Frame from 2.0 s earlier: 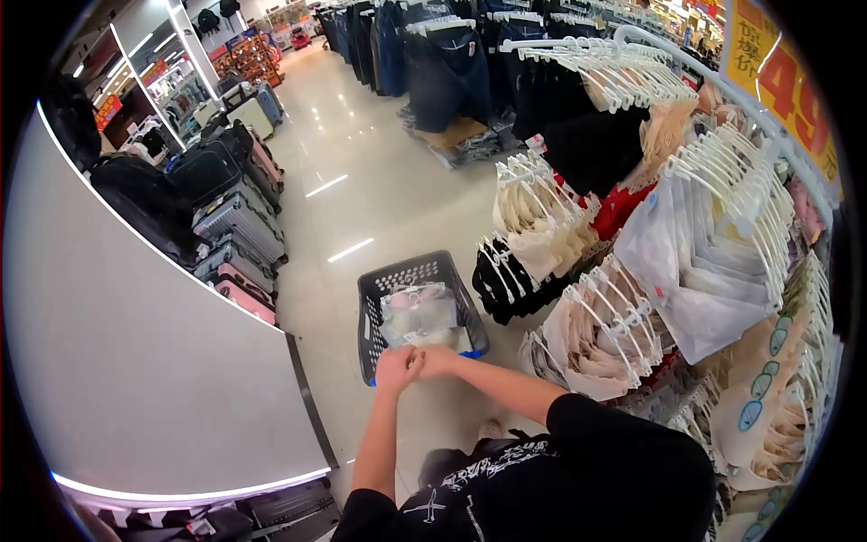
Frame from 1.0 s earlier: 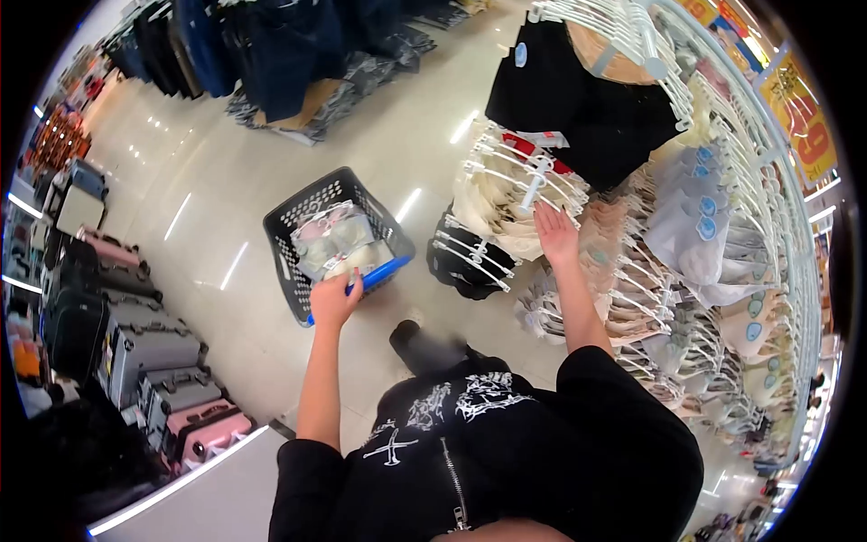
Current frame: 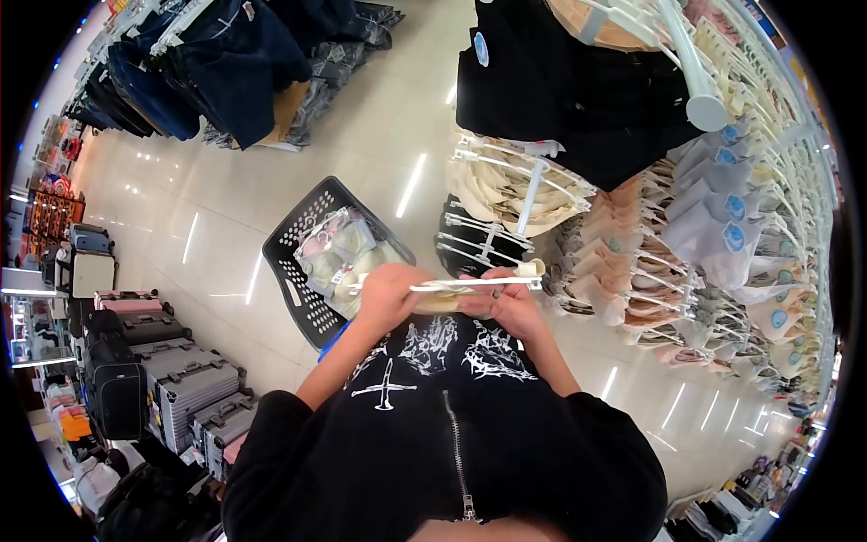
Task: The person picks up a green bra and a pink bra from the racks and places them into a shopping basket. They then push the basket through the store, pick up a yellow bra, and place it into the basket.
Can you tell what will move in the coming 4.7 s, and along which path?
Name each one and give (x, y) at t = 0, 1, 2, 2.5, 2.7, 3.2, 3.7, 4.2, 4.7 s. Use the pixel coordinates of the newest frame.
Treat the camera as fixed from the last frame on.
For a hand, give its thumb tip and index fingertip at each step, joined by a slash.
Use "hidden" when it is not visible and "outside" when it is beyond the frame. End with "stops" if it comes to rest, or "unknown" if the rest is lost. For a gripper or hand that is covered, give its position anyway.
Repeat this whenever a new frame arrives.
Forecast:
pale yellow bra on white hanger: (454, 294) (428, 291) (340, 238) (341, 248) (334, 250) (334, 247) (366, 253) (375, 249) (360, 268)
left hand: (424, 289)/(429, 281) (383, 285)/(380, 278) (224, 253)/(230, 252) (227, 279)/(231, 276) (226, 277)/(229, 274) (290, 258)/(286, 253) (307, 264)/(304, 259) (326, 274)/(319, 266) (295, 274)/(290, 270)
right hand: (488, 295)/(476, 280) (479, 285)/(490, 242) (369, 255)/(376, 216) (371, 247)/(384, 218) (372, 258)/(379, 226) (382, 246)/(413, 197) (392, 261)/(396, 223) (409, 249)/(410, 227) (430, 255)/(426, 249)

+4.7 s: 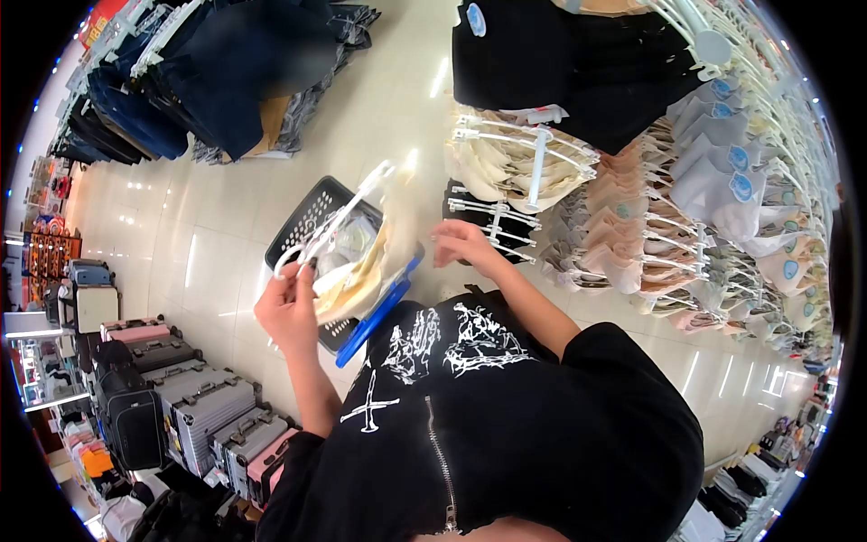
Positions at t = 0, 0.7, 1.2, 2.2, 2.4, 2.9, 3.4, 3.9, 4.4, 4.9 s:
pale yellow bra on white hanger: (373, 257) (357, 263) (405, 211) (517, 178) (511, 172) stops
pale yellow bra on white hanger: (522, 176) (516, 197) (507, 269) (499, 261) (495, 257) (437, 242) (301, 279) (332, 277) (323, 272) (336, 289)
left hand: (306, 269)/(300, 266) (306, 266)/(300, 262) (398, 180)/(391, 179) (526, 143)/(521, 143) (490, 150)/(493, 140) (380, 291)/(377, 282) (255, 305)/(242, 306) (273, 276)/(271, 283) (289, 290)/(286, 294) (357, 337)/(334, 331)
right hand: (442, 238)/(437, 232) (556, 179)/(549, 173) (546, 243)/(546, 234) (476, 292)/(464, 277) (472, 283)/(458, 267) (410, 297)/(381, 269) (389, 349)/(368, 342) (427, 313)/(405, 297) (413, 311)/(393, 296) (388, 319)/(385, 310)

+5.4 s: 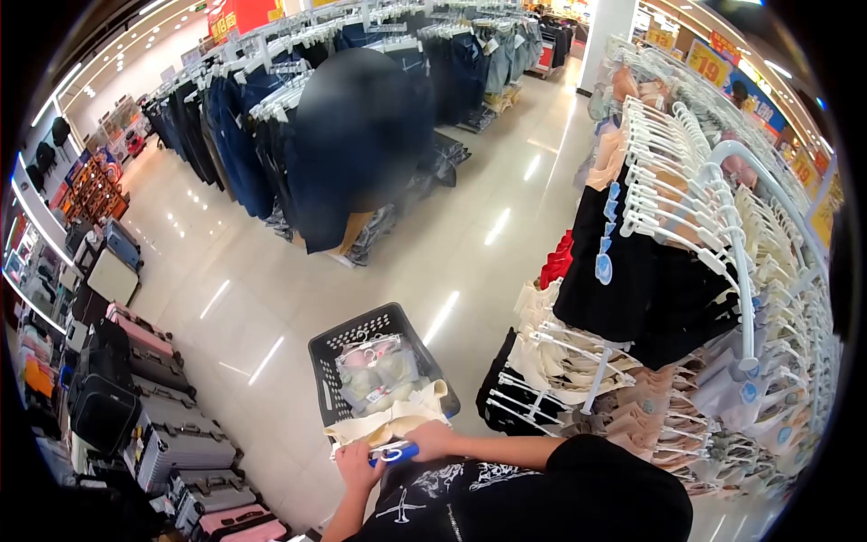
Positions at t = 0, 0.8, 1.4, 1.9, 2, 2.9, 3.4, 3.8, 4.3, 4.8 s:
grey shopping basket with blue handle: (379, 373) (392, 308) (417, 268) (459, 238) (468, 231) (539, 195) (589, 208) (612, 220) (635, 229) (651, 231)
pale yellow bra on white hanger: (389, 421) (357, 330) (384, 272) (431, 228) (440, 219) (520, 172) (577, 184) (605, 196) (629, 205) (644, 210)
left hand: (384, 455)/(369, 454) (326, 335)/(320, 336) (362, 261)/(355, 264) (404, 212)/(398, 213) (414, 204)/(407, 204) (512, 163)/(507, 162) (572, 173)/(568, 173) (600, 185)/(597, 184) (625, 195)/(622, 194) (642, 202)/(640, 202)
right hand: (413, 456)/(415, 447) (349, 366)/(356, 362) (373, 294)/(385, 291) (409, 239)/(416, 242) (418, 227)/(425, 230) (506, 181)/(513, 187) (565, 188)/(571, 195) (594, 199)/(599, 206) (617, 206)/(622, 215) (633, 212)/(637, 220)

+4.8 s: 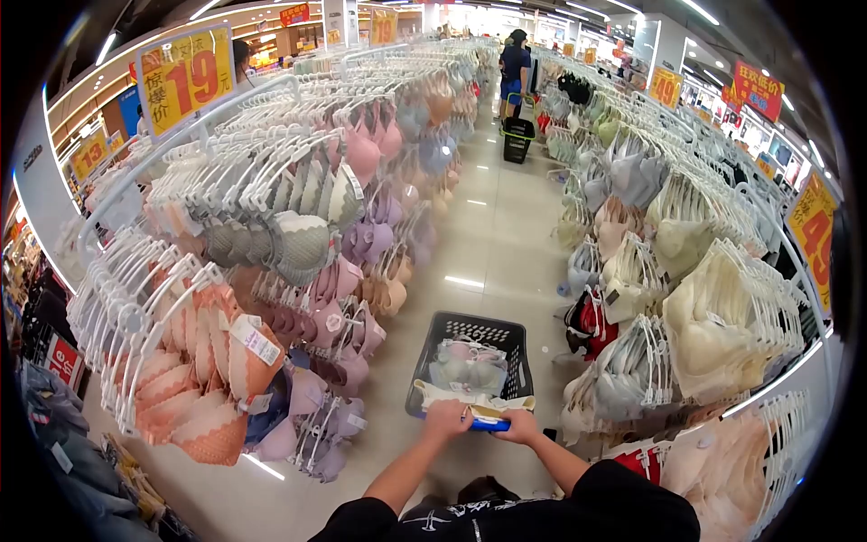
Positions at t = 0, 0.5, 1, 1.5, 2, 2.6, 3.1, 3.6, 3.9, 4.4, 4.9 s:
grey shopping basket with blue handle: (471, 366) (481, 329) (487, 298) (491, 267) (488, 241) (487, 221) (486, 208) stops
pale yellow bra on white hanger: (475, 404) (484, 355) (492, 313) (498, 276) (501, 251) (497, 227) (495, 209) (498, 212) (502, 209) (499, 201) (513, 174)
pale pink bra with green tag: hidden hidden (402, 188) (402, 188) (402, 188) (402, 188) (413, 182) (469, 192) (484, 193) (485, 198) (481, 204)
left hand: (469, 412)/(462, 413) (476, 352)/(469, 355) (485, 304)/(479, 307) (491, 263)/(486, 266) (480, 214)/(480, 217) (417, 169)/(404, 161) (412, 156)/(408, 158) (453, 170)/(453, 169) (474, 172)/(475, 172) (475, 183)/(475, 183) (476, 192)/(480, 187)
right hand: (493, 434)/(501, 423) (499, 378)/(506, 369) (507, 325)/(512, 320) (512, 284)/(516, 280) (513, 250)/(518, 247) (516, 223)/(519, 222) (514, 204)/(516, 204) (515, 205)/(518, 204) (513, 199)/(518, 198) (516, 188)/(520, 184) (526, 153)/(533, 152)

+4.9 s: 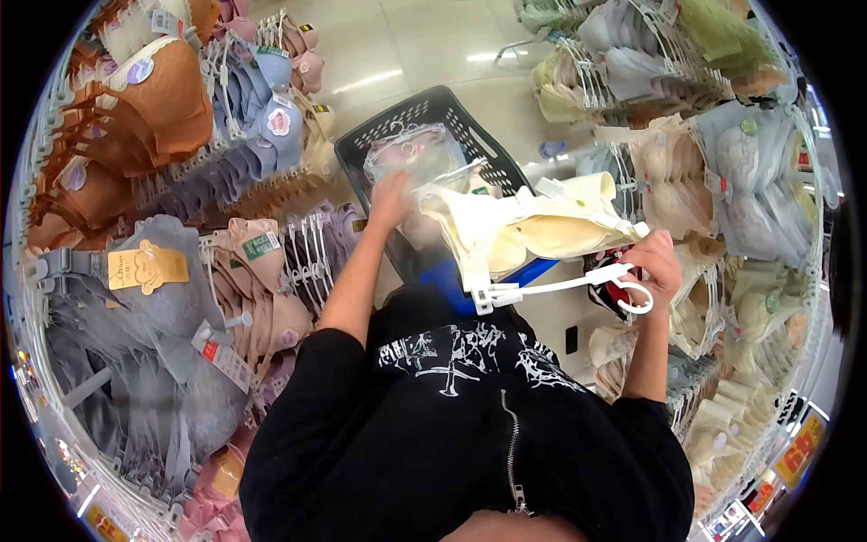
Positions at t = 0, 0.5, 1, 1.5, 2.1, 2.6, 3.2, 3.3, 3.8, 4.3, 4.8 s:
grey shopping basket with blue handle: (433, 179) (433, 179) (433, 179) (440, 184) (455, 177) (455, 162) (448, 113) (448, 104) (449, 70) (444, 41) outside
pale yellow bra on white hanger: (528, 228) (492, 215) (421, 171) stops
left hand: (411, 195)/(410, 175) (374, 259)/(373, 243) (373, 276)/(371, 264) (447, 269)/(450, 265) (463, 270)/(461, 269) (489, 259)/(482, 256) (473, 164)/(462, 168) (473, 149)/(461, 154) (473, 95)/(461, 102) (454, 49)/(444, 56) outside
right hand: (608, 279)/(628, 261) (555, 204)/(563, 200) (434, 152)/(426, 130) (512, 272)/(523, 270) (488, 301)/(504, 292) (487, 261)/(495, 252) (485, 167)/(491, 169) (484, 151)/(492, 154) (487, 96)/(493, 100) (472, 51)/(477, 57) outside

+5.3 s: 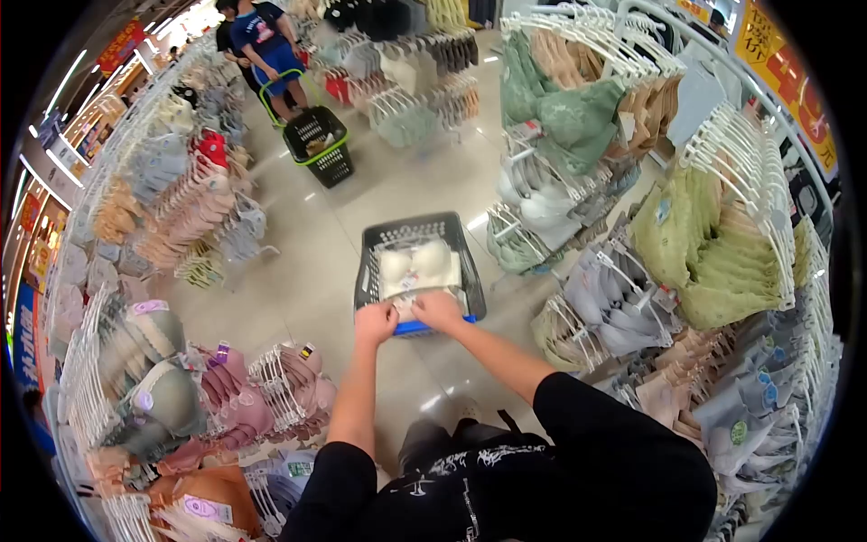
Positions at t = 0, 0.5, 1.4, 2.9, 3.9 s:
grey shopping basket with blue handle: (417, 271) (429, 245) (451, 258) (421, 310) (403, 312)
light grey bra on white hanger: (606, 305) (606, 305) (607, 315) (549, 331) (406, 330)
left hand: (394, 309)/(389, 312) (398, 283)/(390, 289) (435, 279)/(423, 290) (438, 378)/(430, 389) (437, 378)/(428, 387)
right hand: (414, 307)/(422, 309) (415, 273)/(422, 279) (645, 329)/(639, 320) (588, 330)/(585, 330) (421, 338)/(414, 341)

